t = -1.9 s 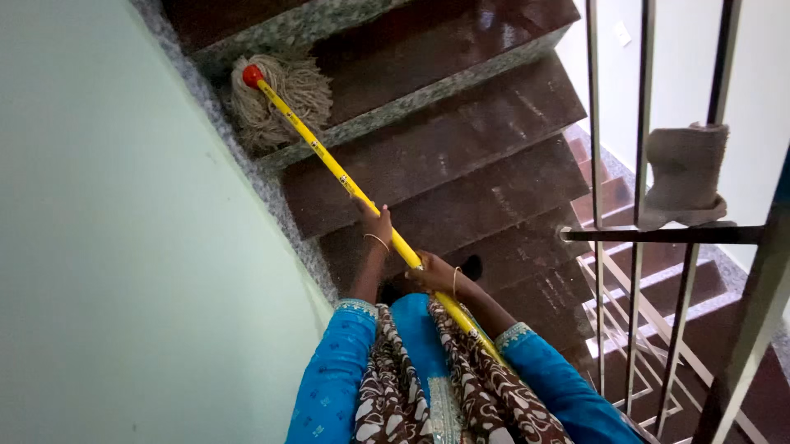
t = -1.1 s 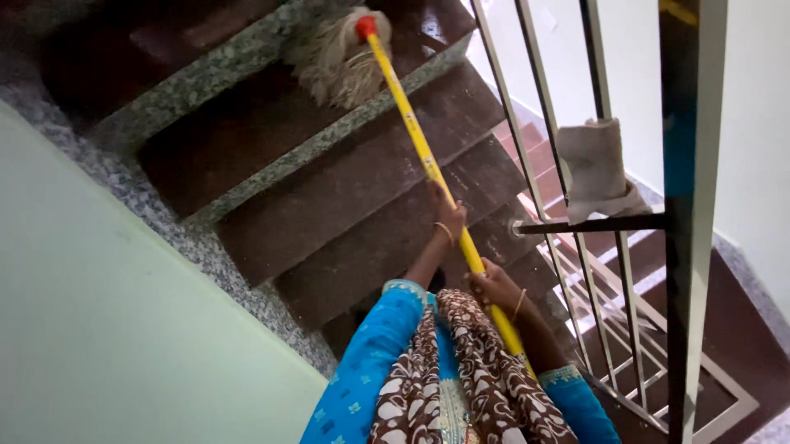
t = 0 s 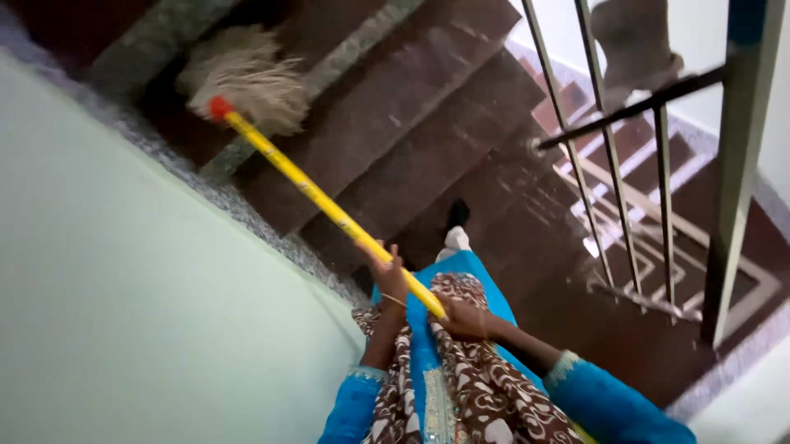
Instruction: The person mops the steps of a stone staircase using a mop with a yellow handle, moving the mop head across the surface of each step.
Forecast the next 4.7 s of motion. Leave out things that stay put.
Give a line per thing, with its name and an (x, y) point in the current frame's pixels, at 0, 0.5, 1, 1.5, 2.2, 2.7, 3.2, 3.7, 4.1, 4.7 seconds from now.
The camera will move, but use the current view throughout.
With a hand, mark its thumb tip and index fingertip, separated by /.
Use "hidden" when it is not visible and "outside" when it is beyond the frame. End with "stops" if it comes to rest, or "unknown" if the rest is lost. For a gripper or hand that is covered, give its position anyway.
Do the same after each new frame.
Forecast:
string mop with yellow handle: (314, 192) (278, 252) (274, 220) (301, 203) (293, 192) (268, 194) (297, 218) (269, 192) (340, 154) (260, 212)
left hand: (397, 248)/(358, 243) (368, 281)/(322, 280) (378, 263)/(340, 260) (416, 256)/(377, 249) (399, 239)/(359, 235) (347, 222)/(311, 223) (395, 259)/(357, 254) (354, 230)/(316, 226) (406, 217)/(371, 196) (340, 250)/(300, 245)
right hand: (432, 320)/(430, 292) (421, 350)/(413, 324) (428, 325)/(421, 301) (466, 312)/(453, 288) (435, 290)/(434, 274) (390, 283)/(399, 270) (439, 307)/(441, 291) (397, 289)/(402, 287) (425, 291)/(429, 290) (384, 323)/(384, 301)

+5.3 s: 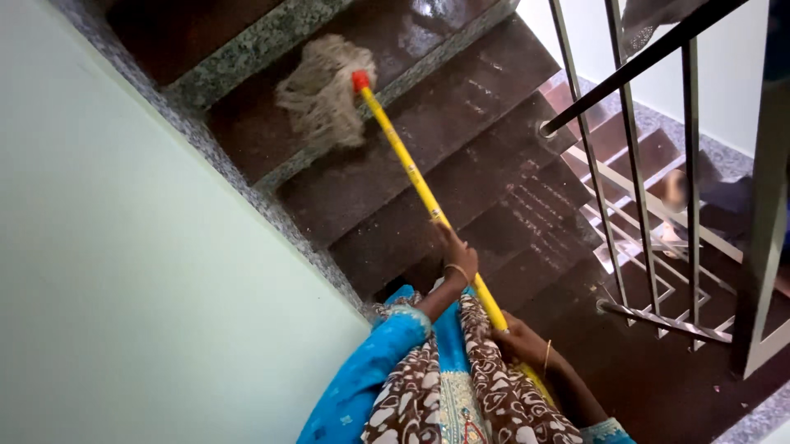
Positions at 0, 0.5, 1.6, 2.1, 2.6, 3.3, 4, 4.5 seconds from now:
string mop with yellow handle: (413, 173) (406, 180) (343, 208) (306, 197) (346, 218) (364, 186) (310, 188) (311, 223)
left hand: (467, 244)/(436, 218) (470, 268)/(437, 240) (435, 277)/(400, 260) (381, 244)/(347, 230) (429, 275)/(391, 258) (453, 253)/(419, 233) (385, 240)/(349, 223) (394, 298)/(359, 276)
right hand: (489, 332)/(489, 327) (495, 350)/(488, 323) (472, 348)/(462, 327) (414, 314)/(417, 298) (465, 338)/(466, 326) (484, 314)/(482, 304) (411, 303)/(420, 299) (422, 364)/(428, 354)

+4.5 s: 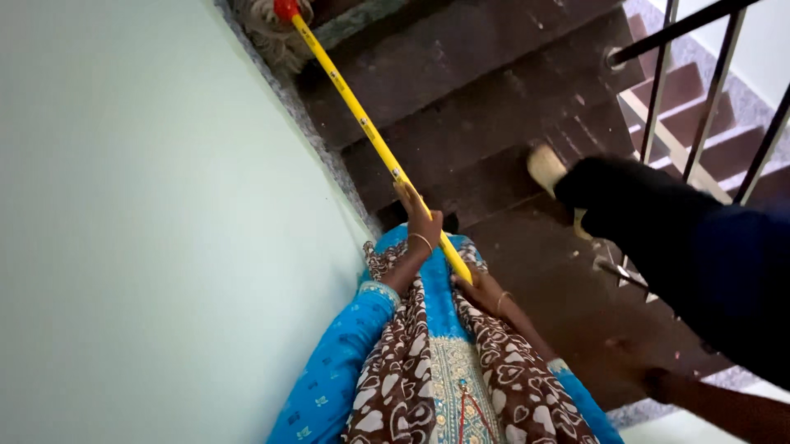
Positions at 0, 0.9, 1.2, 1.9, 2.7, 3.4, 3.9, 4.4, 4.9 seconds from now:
string mop with yellow handle: (362, 118) (306, 121) (308, 125) (320, 157) (365, 203) (377, 176) (439, 143) (386, 96) (510, 58)
left hand: (435, 212)/(403, 184) (368, 186)/(335, 165) (362, 176)/(332, 157) (398, 234)/(367, 214) (438, 249)/(412, 234) (445, 242)/(413, 226) (506, 257)/(467, 218) (448, 181)/(406, 152) (529, 143)/(508, 103)
right hand: (453, 280)/(458, 273) (384, 255)/(396, 250) (383, 249)/(393, 240) (421, 302)/(430, 289) (461, 353)/(460, 339) (475, 314)/(474, 305) (534, 352)/(531, 340) (462, 269)/(472, 257) (537, 219)/(536, 229)

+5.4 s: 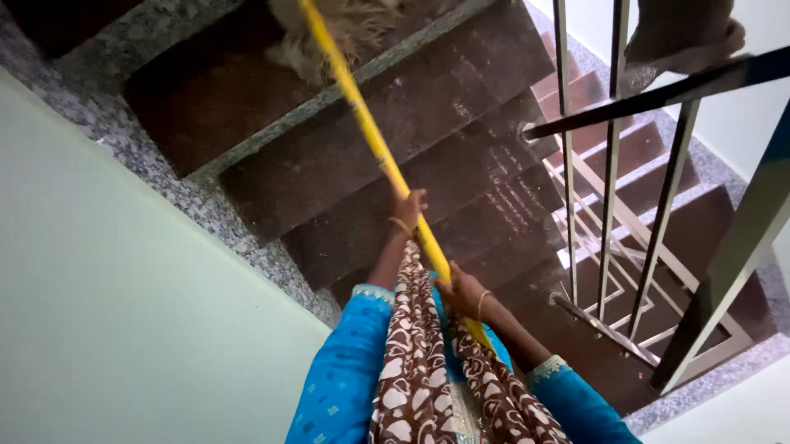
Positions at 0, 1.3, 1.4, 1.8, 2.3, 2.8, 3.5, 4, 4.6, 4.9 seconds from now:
string mop with yellow handle: (369, 128) (466, 67) (447, 66) (341, 108) (435, 49) (478, 1) outside (485, 33) (314, 143) (273, 164)
left hand: (421, 193)/(393, 174) (511, 153)/(478, 125) (497, 148)/(462, 126) (409, 161)/(378, 159) (492, 133)/(468, 115) (514, 72)/(495, 47) (508, 69)/(485, 34) (524, 133)/(496, 99) (401, 195)/(368, 187) (352, 191)/(320, 190)
right hand: (437, 282)/(452, 265) (524, 245)/(524, 237) (517, 241)/(519, 229) (462, 231)/(457, 223) (531, 215)/(533, 221) (532, 147)/(534, 160) (519, 133)/(524, 145) (533, 230)/(530, 220) (461, 261)/(456, 245) (409, 246)/(411, 241)

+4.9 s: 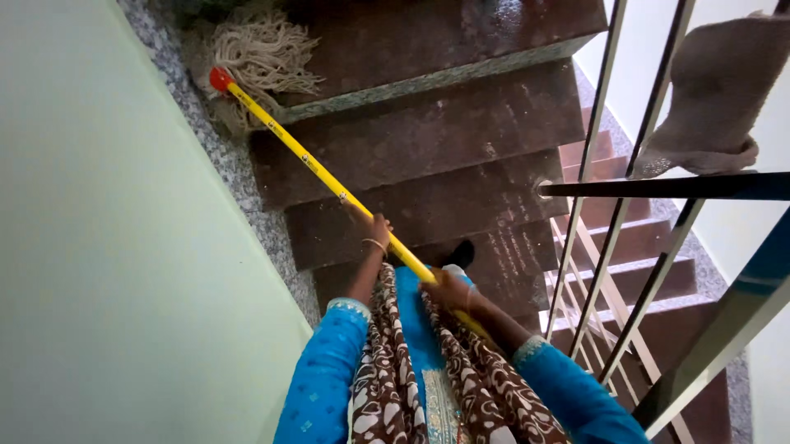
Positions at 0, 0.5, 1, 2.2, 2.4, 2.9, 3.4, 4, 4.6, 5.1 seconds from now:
string mop with yellow handle: (315, 166) (418, 119) (538, 92) (425, 152) (354, 163) (304, 175) (279, 142) (406, 120) (430, 122) (279, 154)
left hand: (378, 215)/(347, 204) (463, 199)/(439, 174) (548, 165)/(534, 132) (463, 251)/(440, 220) (415, 243)/(385, 222) (387, 236)/(356, 225) (338, 188)/(304, 176) (456, 205)/(431, 179) (459, 208)/(436, 177) (342, 204)/(320, 193)
right hand: (419, 285)/(421, 280) (496, 279)/(495, 284) (561, 243)/(557, 250) (476, 352)/(471, 328) (458, 334)/(451, 317) (420, 309)/(419, 298) (364, 261)/(376, 269) (477, 292)/(476, 298) (458, 294)/(457, 291) (369, 285)/(376, 276)

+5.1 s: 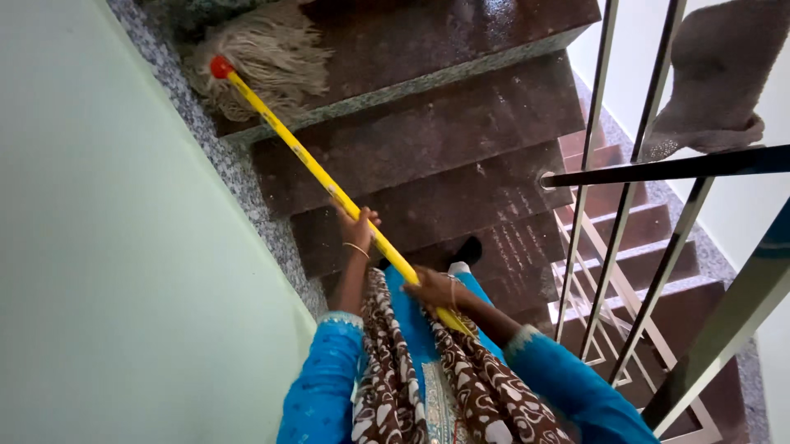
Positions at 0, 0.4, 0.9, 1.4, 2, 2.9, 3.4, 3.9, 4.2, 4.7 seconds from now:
string mop with yellow handle: (306, 158) (327, 153) (438, 111) (546, 93) (410, 125) (402, 140) (525, 72) (567, 82) (501, 98) (384, 129)
left hand: (368, 205)/(345, 196) (390, 207)/(377, 203) (480, 197)/(459, 188) (552, 190)/(527, 164) (469, 234)/(438, 210) (478, 243)/(456, 221) (538, 172)/(523, 153) (566, 202)/(550, 158) (536, 224)/(513, 181) (461, 226)/(444, 201)
right hand: (403, 284)/(408, 275) (410, 269)/(416, 273) (500, 259)/(496, 261) (548, 241)/(545, 250) (480, 297)/(478, 298) (497, 292)/(491, 294) (545, 210)/(544, 221) (554, 248)/(552, 256) (524, 289)/(524, 268) (483, 291)/(473, 276)

